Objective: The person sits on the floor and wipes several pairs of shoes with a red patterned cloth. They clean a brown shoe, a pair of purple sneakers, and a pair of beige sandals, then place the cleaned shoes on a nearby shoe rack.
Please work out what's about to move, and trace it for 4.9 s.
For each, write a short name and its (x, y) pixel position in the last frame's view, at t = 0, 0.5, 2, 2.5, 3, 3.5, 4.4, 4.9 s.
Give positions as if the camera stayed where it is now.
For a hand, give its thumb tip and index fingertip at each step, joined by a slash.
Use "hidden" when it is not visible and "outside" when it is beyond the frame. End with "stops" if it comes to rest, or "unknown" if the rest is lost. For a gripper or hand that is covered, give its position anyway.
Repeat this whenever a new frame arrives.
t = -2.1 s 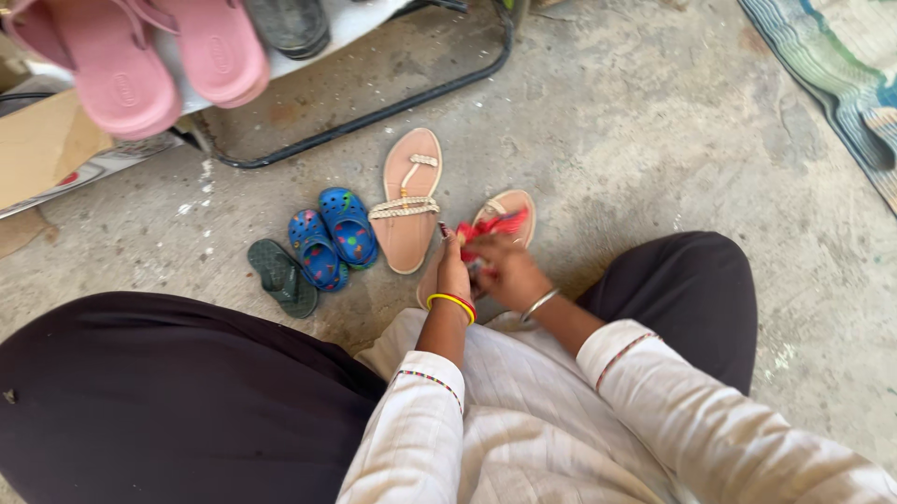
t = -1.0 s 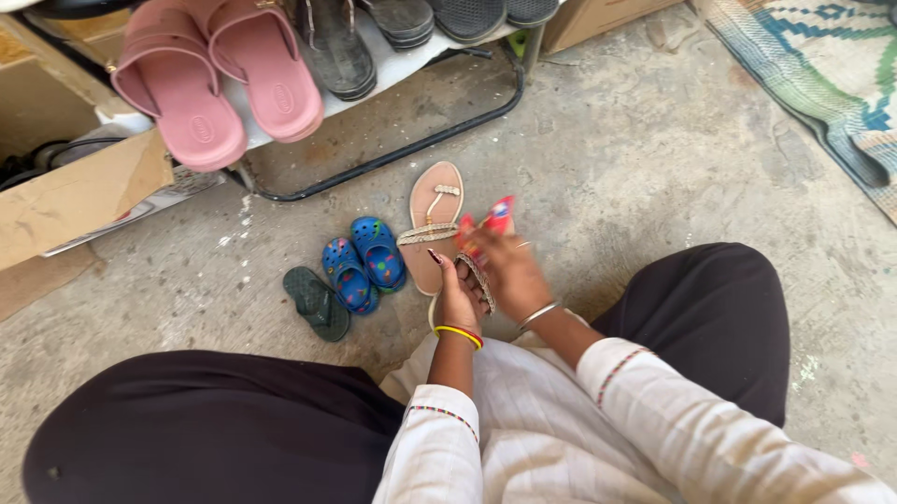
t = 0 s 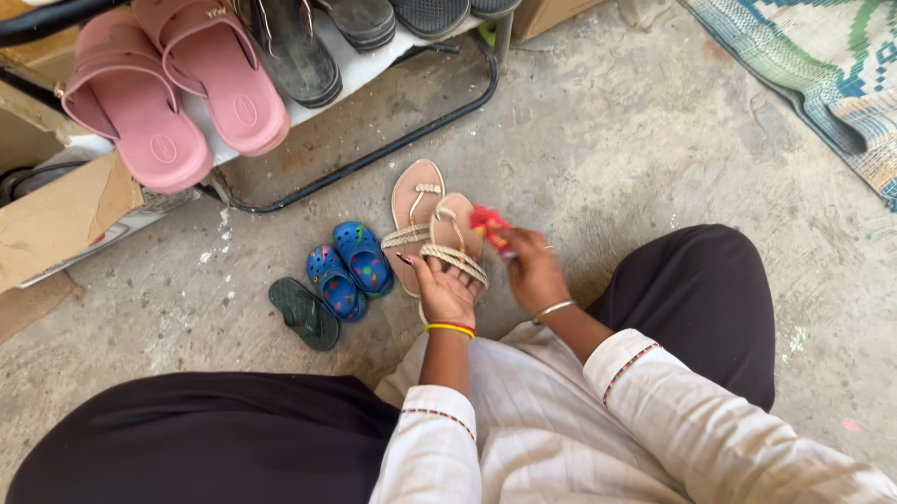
beige braided-strap sandal: (451, 256) (460, 261) (450, 273) (451, 271) (453, 271) (484, 257) (478, 227) (479, 228)
red star-patterned cloth: (491, 228) (478, 237) (469, 273) (516, 260) (519, 274) (545, 220) (510, 269) (533, 282)
left hand: (406, 260)/(436, 237) (429, 255)/(451, 245) (450, 265)/(438, 246) (475, 270)/(463, 240) (479, 268)/(477, 252) (481, 269)/(479, 263) (472, 254)/(471, 235) (476, 245)/(471, 228)
right hand: (513, 264)/(499, 234) (513, 259)/(491, 229) (489, 299)/(476, 293) (507, 257)/(496, 237) (502, 266)/(513, 248) (544, 230)/(549, 211) (487, 311)/(478, 284) (512, 315)/(513, 284)

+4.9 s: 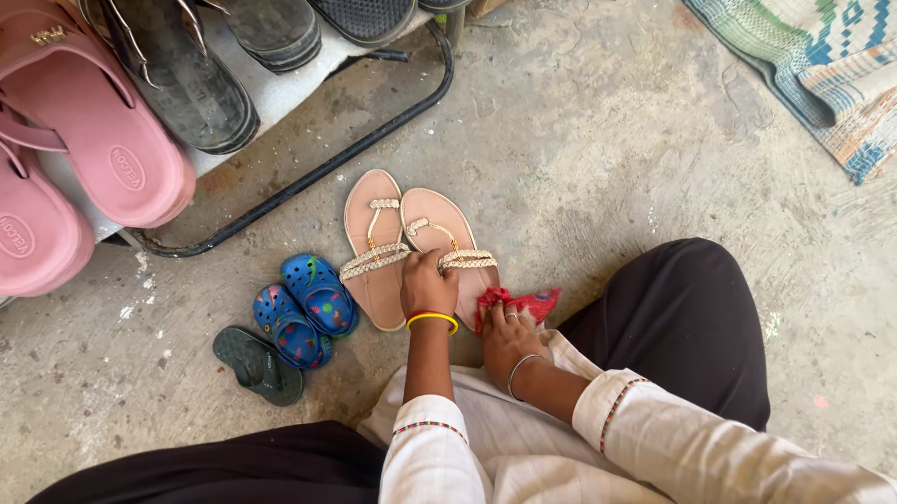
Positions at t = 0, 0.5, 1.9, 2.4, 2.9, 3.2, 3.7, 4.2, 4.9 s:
beige braided-strap sandal: (451, 256) (451, 252) (455, 276) (469, 285) (472, 311) stops
red star-patterned cloth: (514, 304) (498, 290) (482, 253) (530, 254) (502, 272) (480, 273) (462, 263) (434, 306) (441, 290)
left hand: (449, 270)/(442, 250) (446, 271)/(442, 252) (460, 292)/(451, 280) (467, 301)/(449, 272) (476, 280)/(470, 264) (421, 291)/(426, 282) (399, 276)/(366, 271) (406, 313)/(381, 325) (391, 312)/(371, 287)
right hand: (493, 344)/(492, 307) (475, 337)/(470, 300) (502, 279)/(490, 247) (539, 265)/(538, 249) (530, 254)/(521, 247) (533, 252)/(529, 241) (549, 257)/(538, 237) (483, 273)/(490, 255) (499, 259)/(490, 227)

